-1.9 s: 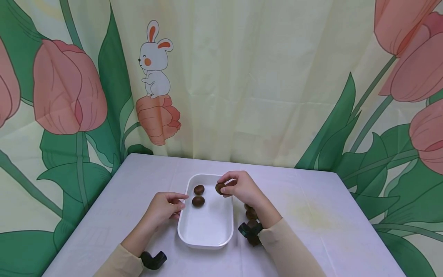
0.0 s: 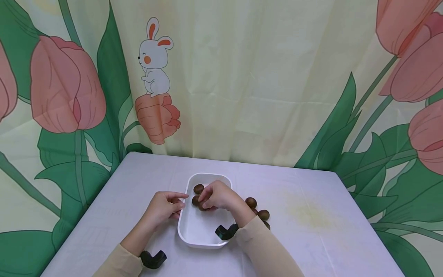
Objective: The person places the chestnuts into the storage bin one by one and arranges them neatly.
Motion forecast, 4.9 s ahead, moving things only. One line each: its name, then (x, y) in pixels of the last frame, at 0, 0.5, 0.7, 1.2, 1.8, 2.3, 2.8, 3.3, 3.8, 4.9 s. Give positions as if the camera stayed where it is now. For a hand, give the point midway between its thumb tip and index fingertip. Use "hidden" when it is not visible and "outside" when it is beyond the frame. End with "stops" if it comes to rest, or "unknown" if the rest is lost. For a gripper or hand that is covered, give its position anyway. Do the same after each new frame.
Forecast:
brown chestnut: (204, 206) (204, 210) (204, 212) (200, 213) (198, 215) (197, 215) (196, 213) stops
right hand: (203, 207) (205, 211) (205, 212) (203, 213) (201, 211) (201, 218) (200, 217) (201, 213) (207, 207) (240, 197)

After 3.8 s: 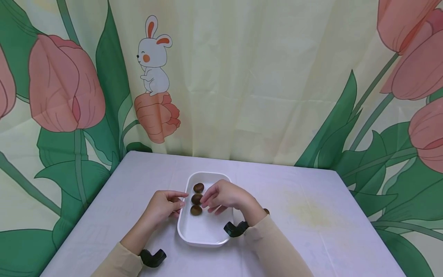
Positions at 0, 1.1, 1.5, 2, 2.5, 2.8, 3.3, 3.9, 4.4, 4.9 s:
brown chestnut: (250, 201) (250, 201) (250, 201) (250, 201) (250, 201) (250, 201) (250, 201) (252, 199) (250, 194) (241, 194)
right hand: (207, 206) (239, 196) (248, 196) (256, 197) (257, 198) (255, 199) (252, 201) (253, 200) (251, 195) (242, 194)

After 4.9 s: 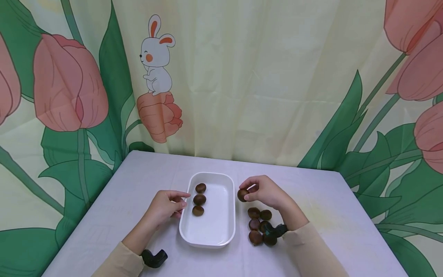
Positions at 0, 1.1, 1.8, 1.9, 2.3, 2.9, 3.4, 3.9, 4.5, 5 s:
brown chestnut: (243, 195) (219, 201) (205, 214) (204, 216) (200, 220) (198, 223) (197, 221) stops
right hand: (244, 195) (220, 202) (206, 216) (205, 218) (202, 223) (200, 226) (199, 222) (199, 219) (200, 218) (203, 213)

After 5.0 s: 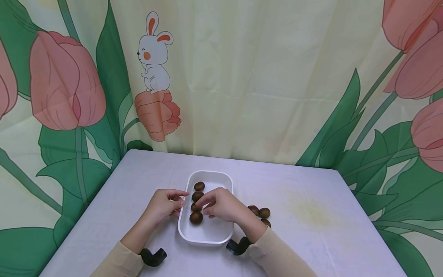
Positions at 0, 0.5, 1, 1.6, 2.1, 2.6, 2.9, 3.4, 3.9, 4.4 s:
right hand: (202, 212) (210, 204) (222, 199) (238, 196) (252, 196) (264, 199) (269, 201) (269, 208) (267, 211) (267, 213)

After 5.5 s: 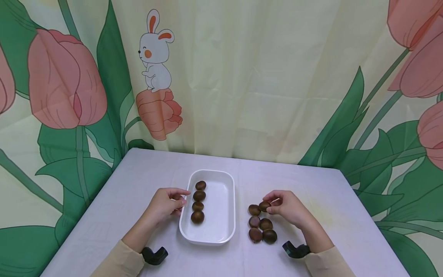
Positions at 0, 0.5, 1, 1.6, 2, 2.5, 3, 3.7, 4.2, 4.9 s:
brown chestnut: (264, 206) (256, 205) (241, 206) (221, 212) (212, 217) (205, 223) (203, 228) (203, 232) (201, 231) (197, 232)
right hand: (268, 207) (258, 206) (244, 206) (225, 213) (215, 219) (208, 225) (206, 230) (206, 234) (205, 232) (201, 233)

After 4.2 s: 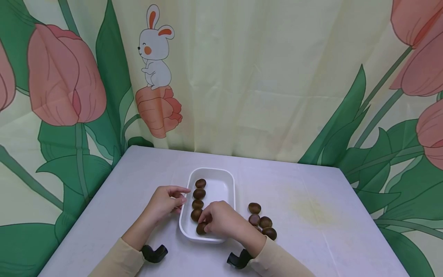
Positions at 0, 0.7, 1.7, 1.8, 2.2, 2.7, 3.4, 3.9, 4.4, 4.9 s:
right hand: (205, 230) (201, 230) (200, 229) (200, 228) (202, 224) (206, 217) (221, 206) (237, 201) (251, 200) (260, 200)

